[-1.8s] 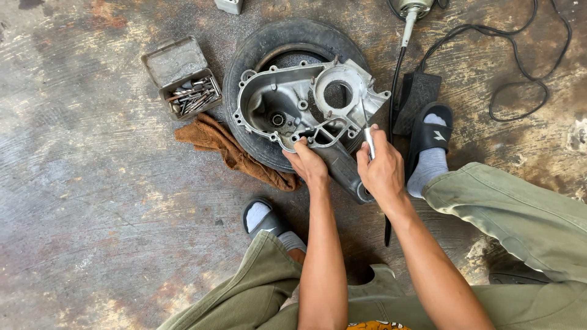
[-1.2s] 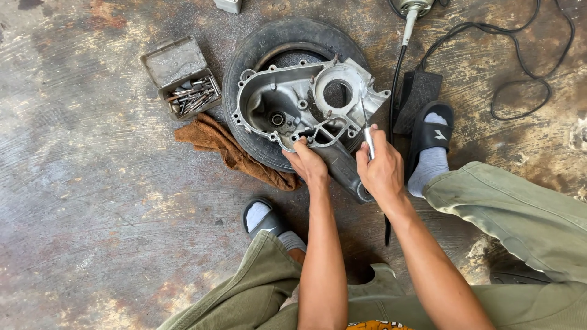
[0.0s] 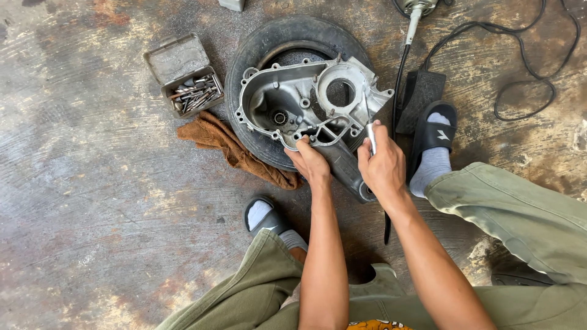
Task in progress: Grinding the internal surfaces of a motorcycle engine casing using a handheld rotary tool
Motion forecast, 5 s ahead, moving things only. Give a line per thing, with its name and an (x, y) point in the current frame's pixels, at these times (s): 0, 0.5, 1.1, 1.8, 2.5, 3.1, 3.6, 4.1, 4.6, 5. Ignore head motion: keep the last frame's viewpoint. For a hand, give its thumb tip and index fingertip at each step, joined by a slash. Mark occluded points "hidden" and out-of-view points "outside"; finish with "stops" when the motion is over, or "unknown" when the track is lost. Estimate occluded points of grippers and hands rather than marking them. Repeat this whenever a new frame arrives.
flex-shaft rotary tool handpiece: (371, 136) (369, 141) (371, 143) (376, 150) (377, 146) stops
right hand: (366, 139)/(371, 126) (365, 146)/(370, 131) (369, 149)/(373, 138) (374, 155)/(378, 146) (374, 151)/(377, 140) stops

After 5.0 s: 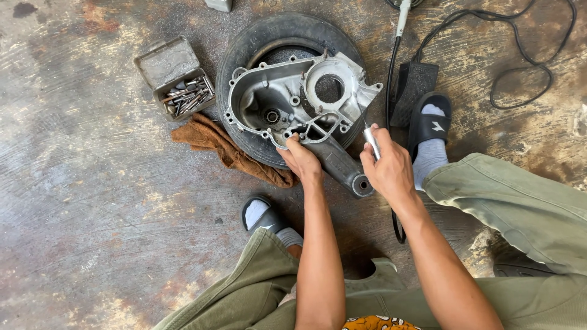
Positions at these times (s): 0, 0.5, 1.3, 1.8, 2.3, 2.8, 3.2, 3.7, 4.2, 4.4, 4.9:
silver engine casing: (299, 101) (298, 100) (295, 99) (283, 114) (286, 118) (282, 115) (281, 112) (281, 109) (283, 86) stops
flex-shaft rotary tool handpiece: (371, 139) (370, 140) (386, 139) (395, 125) (393, 127) (394, 128) (388, 134) (393, 115) (386, 124) (360, 150) (344, 162)
left hand: (297, 137)/(287, 137) (296, 135)/(285, 136) (293, 134)/(283, 133) (272, 145)/(277, 141) (275, 146)/(282, 143) (266, 143)/(275, 140) (265, 140)/(273, 140) (265, 128)/(266, 133) (273, 98)/(254, 107) (275, 96)/(256, 105) (279, 92)/(252, 106)
right hand: (369, 145)/(371, 137) (367, 146)/(369, 137) (380, 146)/(385, 132) (394, 133)/(395, 118) (387, 134)/(391, 117) (394, 132)/(395, 117) (375, 136)/(386, 126) (371, 124)/(387, 109) (378, 123)/(377, 120) (356, 151)/(354, 149) (341, 162)/(342, 161)

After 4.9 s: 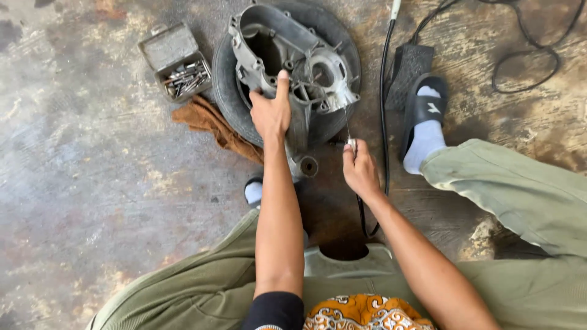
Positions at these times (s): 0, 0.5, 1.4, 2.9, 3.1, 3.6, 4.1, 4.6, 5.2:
silver engine casing: (292, 72) (296, 70) (301, 79) (301, 79) (301, 79) (301, 79) (301, 79) (296, 81) (303, 78)
flex-shaft rotary tool handpiece: (351, 147) (348, 151) (351, 152) (351, 151) (351, 150) (352, 152) (365, 146) (368, 142) (356, 149)
left hand: (284, 74)/(262, 90) (290, 77)/(263, 90) (343, 150)/(350, 149) (346, 150)/(349, 152) (346, 149)/(349, 152) (346, 150)/(349, 152) (341, 134)/(328, 124) (339, 131)/(335, 122) (341, 130)/(340, 118)
right hand: (347, 146)/(349, 145) (342, 150)/(344, 150) (352, 155)/(353, 147) (353, 151)/(354, 147) (351, 151)/(352, 147) (352, 151)/(353, 148) (368, 145)/(366, 141) (373, 142)/(372, 137) (355, 151)/(356, 146)

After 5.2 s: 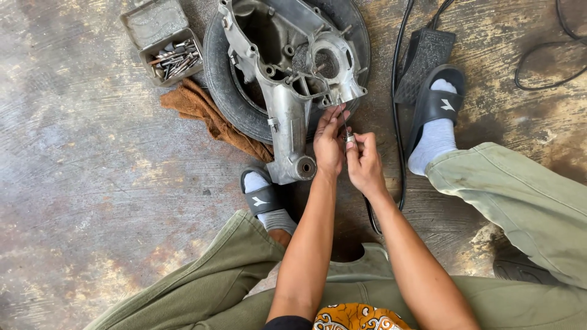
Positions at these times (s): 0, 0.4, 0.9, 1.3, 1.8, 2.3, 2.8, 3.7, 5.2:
left hand: (335, 119)/(335, 105) (332, 122)/(334, 106) (330, 121)/(335, 105) (328, 121)/(335, 106) (327, 119)/(335, 106) (327, 119)/(335, 106) (327, 120)/(336, 106) (325, 119)/(334, 106) (322, 117)/(338, 104)

